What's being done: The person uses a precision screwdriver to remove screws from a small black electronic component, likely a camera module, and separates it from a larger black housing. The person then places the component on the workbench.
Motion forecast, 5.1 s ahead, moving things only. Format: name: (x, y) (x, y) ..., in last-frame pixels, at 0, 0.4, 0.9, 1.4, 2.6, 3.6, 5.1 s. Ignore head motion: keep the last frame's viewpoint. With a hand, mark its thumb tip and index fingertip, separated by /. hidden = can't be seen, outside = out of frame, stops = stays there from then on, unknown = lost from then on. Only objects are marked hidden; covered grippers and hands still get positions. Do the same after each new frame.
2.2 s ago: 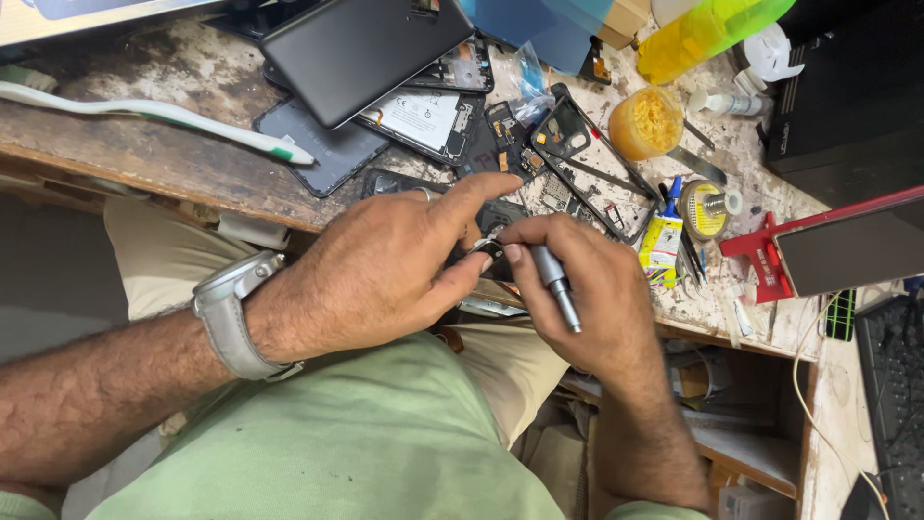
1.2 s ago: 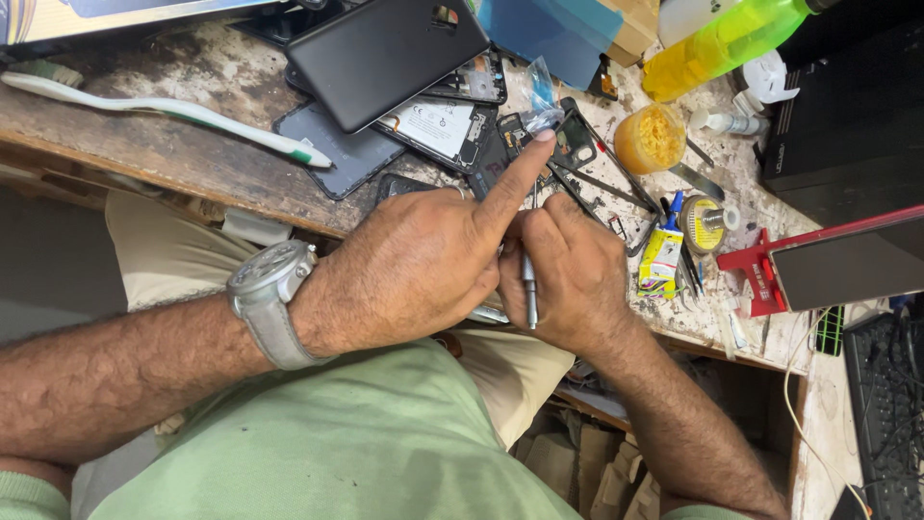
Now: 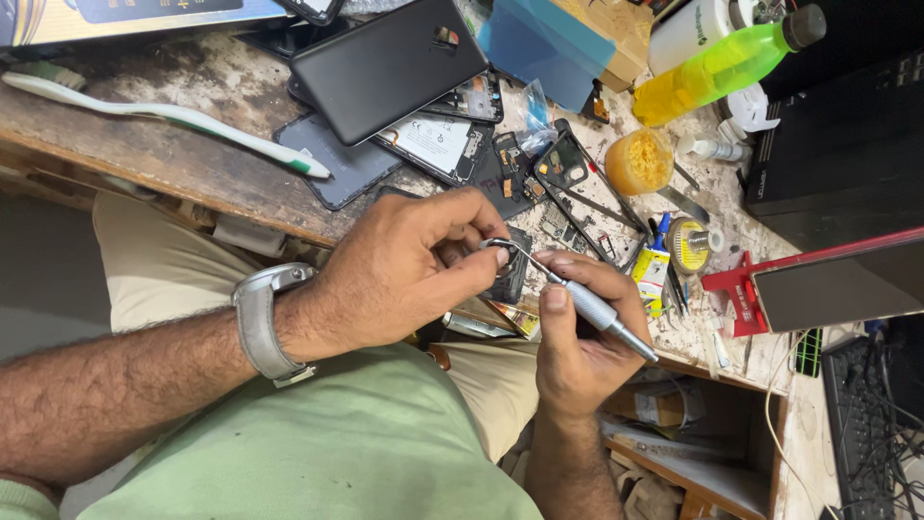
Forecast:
silver precision screwdriver: (592, 308) (593, 302) (578, 290) (596, 296) (566, 294) (536, 289) (561, 256)
small black camera lens cover with silver rim: (498, 248) (497, 252) (483, 252) (494, 253) (481, 263) (475, 274) hidden
left hand: (500, 259)/(491, 248) (499, 263)/(497, 246) (485, 263)/(485, 246) (490, 264)/(488, 247) (478, 273)/(478, 255) (473, 295)/(499, 161) (472, 277)/(522, 181)
right hand: (555, 287)/(569, 271) (552, 279)/(564, 269) (535, 274)/(543, 262) (560, 280)/(569, 267) (524, 279)/(530, 268) (499, 272)/(512, 256) (520, 263)/(543, 236)

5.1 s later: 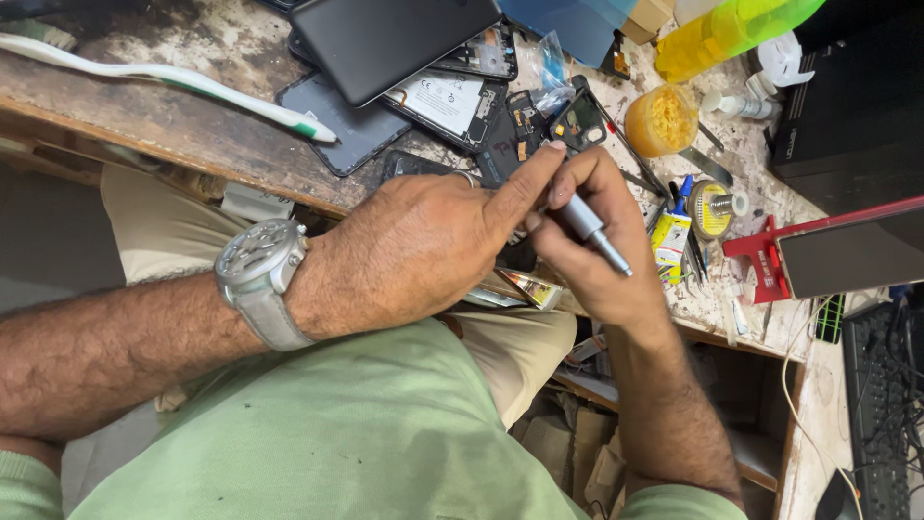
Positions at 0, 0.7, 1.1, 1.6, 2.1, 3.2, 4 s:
silver precision screwdriver: (580, 218) (637, 230) (588, 229) stops
small black camera lens cover with silver rim: hidden (484, 221) (469, 213) (461, 203) (459, 199) (464, 206) (450, 186)
left hand: (488, 241)/(540, 138) (472, 226)/(489, 130) (459, 215)/(476, 126) (453, 210)/(469, 138) (451, 206)/(468, 146) (449, 216)/(470, 179) (438, 196)/(460, 156)
right hand: (537, 226)/(561, 198) (606, 251)/(627, 260) (577, 260)/(611, 258) (642, 236)/(631, 232) (707, 222)/(667, 232) (679, 286)/(683, 276) (648, 265)/(653, 264)

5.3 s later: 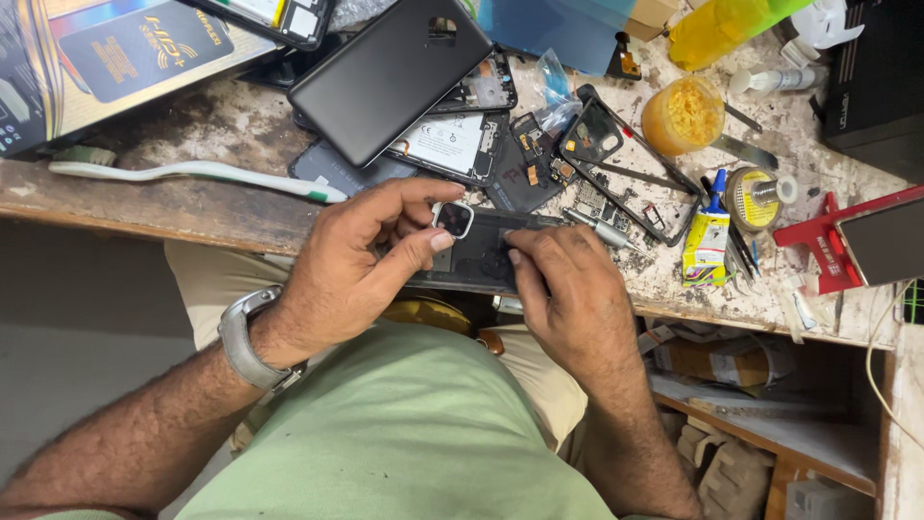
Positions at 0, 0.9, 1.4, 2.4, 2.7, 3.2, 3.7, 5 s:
small black camera lens cover with silver rim: (453, 220) (507, 283) (513, 313) (492, 332) (480, 336) (482, 331) (497, 262) (467, 255)
left hand: (443, 241)/(457, 194) (496, 301)/(520, 252) (492, 335)/(521, 288) (474, 342)/(496, 306) (463, 350)/(487, 310) (470, 346)/(493, 302) (482, 279)/(502, 238) (466, 261)/(476, 232)
right hand: (517, 256)/(516, 238) (508, 322)/(533, 271) (506, 340)/(543, 307) (480, 357)/(518, 326) (475, 366)/(520, 334) (518, 353)/(540, 340) (626, 281)/(637, 267) (634, 279)/(639, 275)

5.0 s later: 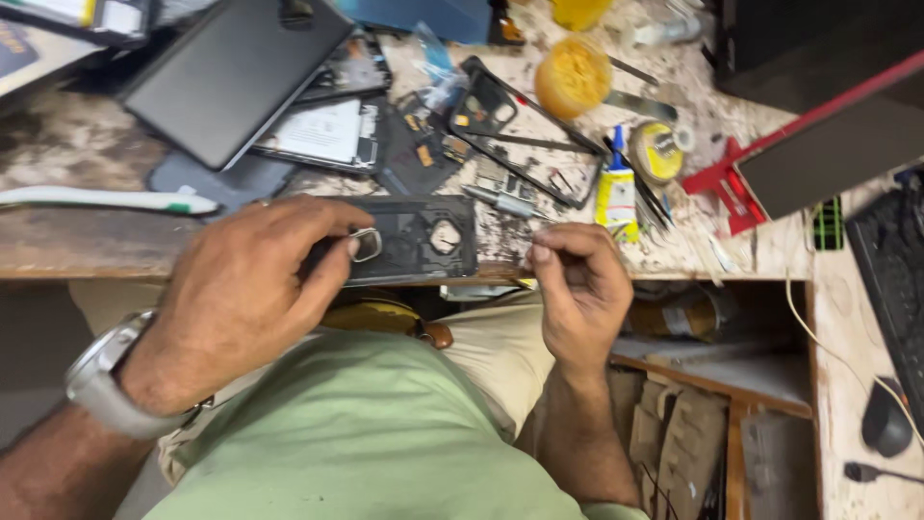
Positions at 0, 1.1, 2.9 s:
left hand: (351, 249)/(360, 219) (465, 245)/(457, 220) unknown
right hand: (542, 245)/(546, 239) (487, 237)/(492, 221) (541, 235)/(548, 225)

